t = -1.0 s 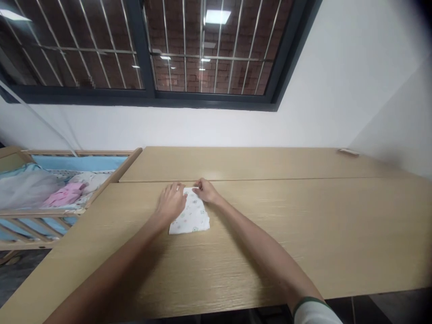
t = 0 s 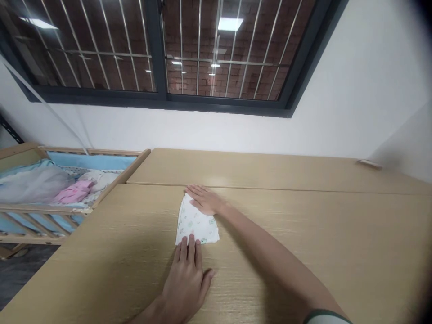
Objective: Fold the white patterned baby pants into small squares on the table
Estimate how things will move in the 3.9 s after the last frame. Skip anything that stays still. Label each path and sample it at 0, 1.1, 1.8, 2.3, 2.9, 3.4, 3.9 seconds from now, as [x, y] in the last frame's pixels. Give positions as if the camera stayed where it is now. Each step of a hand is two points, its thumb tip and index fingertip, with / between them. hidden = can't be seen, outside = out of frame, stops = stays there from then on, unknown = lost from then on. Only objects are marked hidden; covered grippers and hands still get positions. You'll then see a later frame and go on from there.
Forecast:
white patterned baby pants: [197, 221] [198, 200] [195, 201] [199, 200] [205, 211] stops
left hand: [211, 271]/[202, 242] [185, 189]/[185, 192] [193, 207]/[186, 191] [196, 212]/[192, 194] [196, 211]/[193, 202] [220, 244]/[214, 234] [200, 212]/[196, 215]
right hand: [190, 201]/[185, 190] [210, 190]/[208, 191] [200, 205]/[200, 191] [208, 210]/[203, 191] [215, 189]/[220, 183] [195, 218]/[185, 211] [210, 193]/[207, 185]

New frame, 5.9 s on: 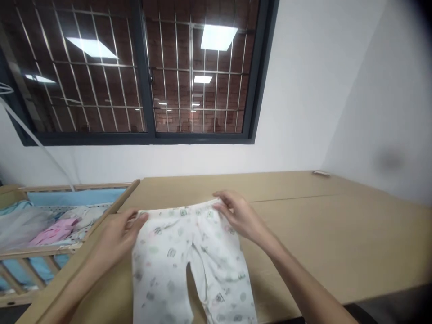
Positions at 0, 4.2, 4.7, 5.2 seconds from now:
white patterned baby pants: [189, 257] [179, 245] [179, 253] [180, 268]
right hand: [216, 202]/[212, 197] [179, 217]/[173, 208] unknown

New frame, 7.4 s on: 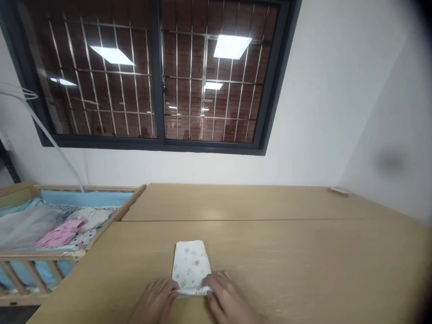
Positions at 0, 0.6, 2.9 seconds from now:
white patterned baby pants: [191, 267] [191, 254] [193, 259]
left hand: [173, 290]/[178, 294] [177, 239]/[178, 241] [206, 297]/[199, 273]
right hand: [210, 291]/[202, 291] [202, 238]/[200, 236] [186, 264]/[175, 252]

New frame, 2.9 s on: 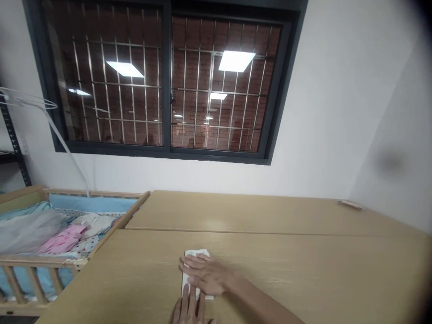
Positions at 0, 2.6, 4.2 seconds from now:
white patterned baby pants: [196, 274] outside [196, 286]
right hand: [189, 280]/[178, 265] [221, 280]/[216, 271] [215, 227]/[217, 229]

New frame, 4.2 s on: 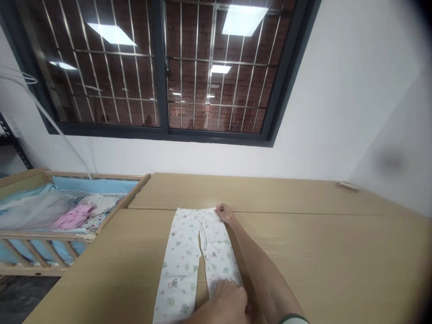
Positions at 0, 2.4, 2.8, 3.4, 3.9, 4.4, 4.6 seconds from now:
white patterned baby pants: [196, 257] [180, 271] [186, 270] [191, 247] [186, 240] stops
right hand: [215, 207]/[216, 208] outside/[177, 317] [204, 306]/[193, 294] [192, 223]/[192, 214] [172, 260]/[165, 247] [186, 220]/[184, 208] [191, 231]/[189, 226]

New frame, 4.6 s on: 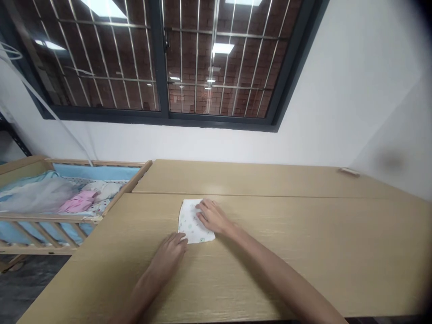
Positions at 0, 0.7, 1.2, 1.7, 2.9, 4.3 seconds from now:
white patterned baby pants: [194, 222] [196, 209] [194, 208] [196, 209] [205, 210] [164, 285]
left hand: [183, 243]/[189, 245] [189, 201]/[186, 200] [199, 212]/[193, 200] [195, 219]/[189, 202] [218, 240]/[217, 225] [152, 275]/[144, 279]
right hand: [198, 212]/[195, 207] [205, 200]/[203, 197] [195, 212]/[194, 200] [201, 219]/[199, 202] [191, 225]/[181, 222] [175, 260]/[177, 258]

